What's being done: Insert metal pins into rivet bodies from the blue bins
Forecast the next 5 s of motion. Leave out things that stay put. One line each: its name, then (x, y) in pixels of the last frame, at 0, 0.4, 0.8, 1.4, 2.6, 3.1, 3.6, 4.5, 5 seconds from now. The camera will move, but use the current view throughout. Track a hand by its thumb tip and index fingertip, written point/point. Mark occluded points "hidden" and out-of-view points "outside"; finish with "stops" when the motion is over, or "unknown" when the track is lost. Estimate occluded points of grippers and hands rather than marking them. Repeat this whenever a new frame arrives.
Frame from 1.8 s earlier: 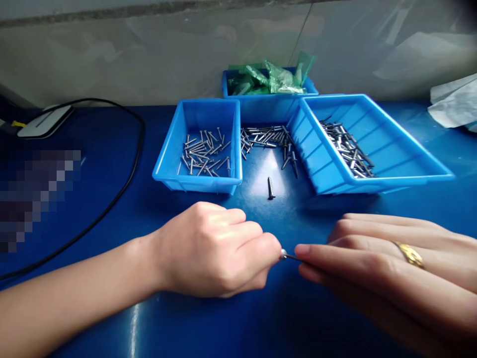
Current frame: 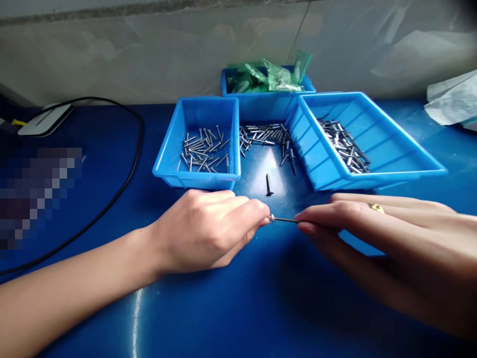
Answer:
left hand: (265, 214)/(260, 220) (275, 235)/(289, 220) (264, 229)/(283, 225) (262, 214)/(247, 221) (258, 210)/(237, 225) (255, 210)/(233, 229) (250, 209)/(231, 233) (253, 211)/(236, 231) (256, 213)/(235, 235)

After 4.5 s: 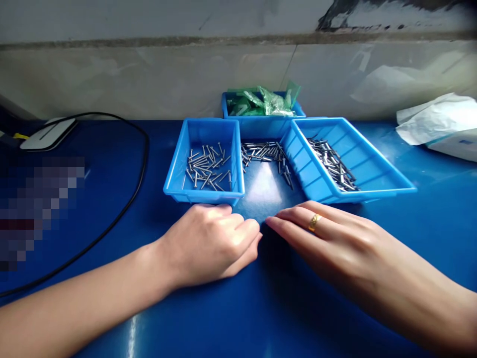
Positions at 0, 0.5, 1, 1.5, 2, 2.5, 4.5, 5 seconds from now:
dark flanged metal pin: hidden hidden (281, 241) (280, 232) (282, 228) hidden (287, 242) (290, 245)
left hand: (258, 226)/(240, 245) (261, 228)/(240, 248) (270, 232)/(255, 247) (274, 233)/(272, 232) (266, 227)/(275, 224) (272, 229)/(277, 240) (281, 240)/(265, 248) (281, 244)/(287, 257)
right hand: (305, 231)/(272, 235) (317, 245)/(271, 235) (304, 234)/(281, 242) (298, 223)/(280, 240) (300, 222)/(285, 244) (295, 222)/(283, 246) unknown

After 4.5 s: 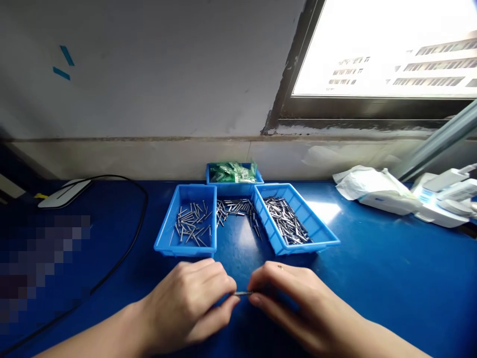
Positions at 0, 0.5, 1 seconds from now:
left hand: (235, 291)/(233, 302) (237, 295)/(245, 308) (235, 293)/(246, 305)

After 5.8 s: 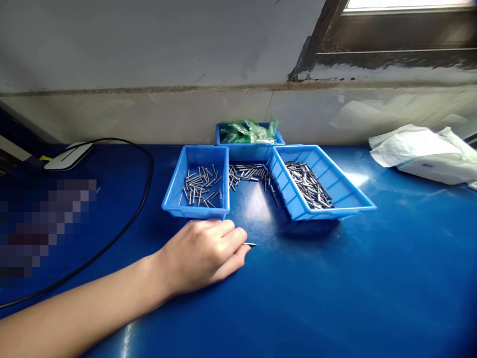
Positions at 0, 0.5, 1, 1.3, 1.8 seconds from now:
left hand: (245, 240)/(235, 247) (244, 237)/(237, 247) (244, 239)/(236, 249) (246, 242)/(240, 251) (253, 248)/(246, 255)

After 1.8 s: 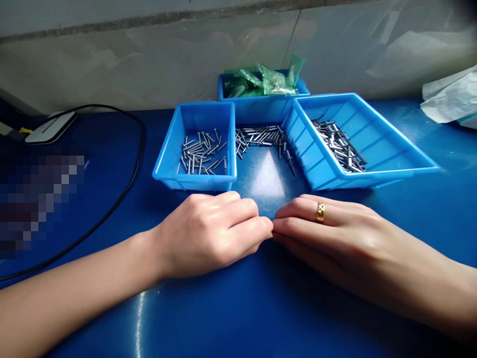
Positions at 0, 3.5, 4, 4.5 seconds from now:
left hand: (265, 222)/(254, 229) (268, 224)/(262, 226) (264, 226)/(260, 229) (266, 228)/(264, 228)
right hand: (283, 225)/(279, 250) (298, 200)/(288, 180) (323, 191)/(308, 170) (289, 223)/(276, 240)

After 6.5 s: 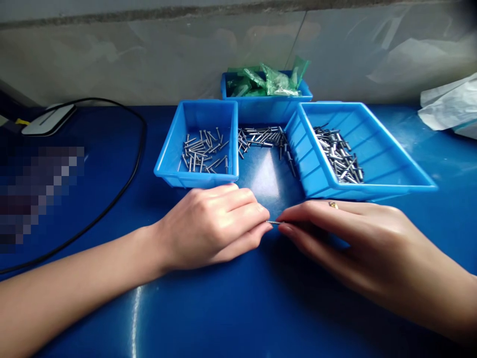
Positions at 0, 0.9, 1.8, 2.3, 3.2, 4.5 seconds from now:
right hand: (288, 217)/(278, 233) (290, 231)/(284, 248) (277, 226)/(273, 240) (286, 221)/(281, 245) (294, 226)/(295, 252) (294, 223)/(290, 246)

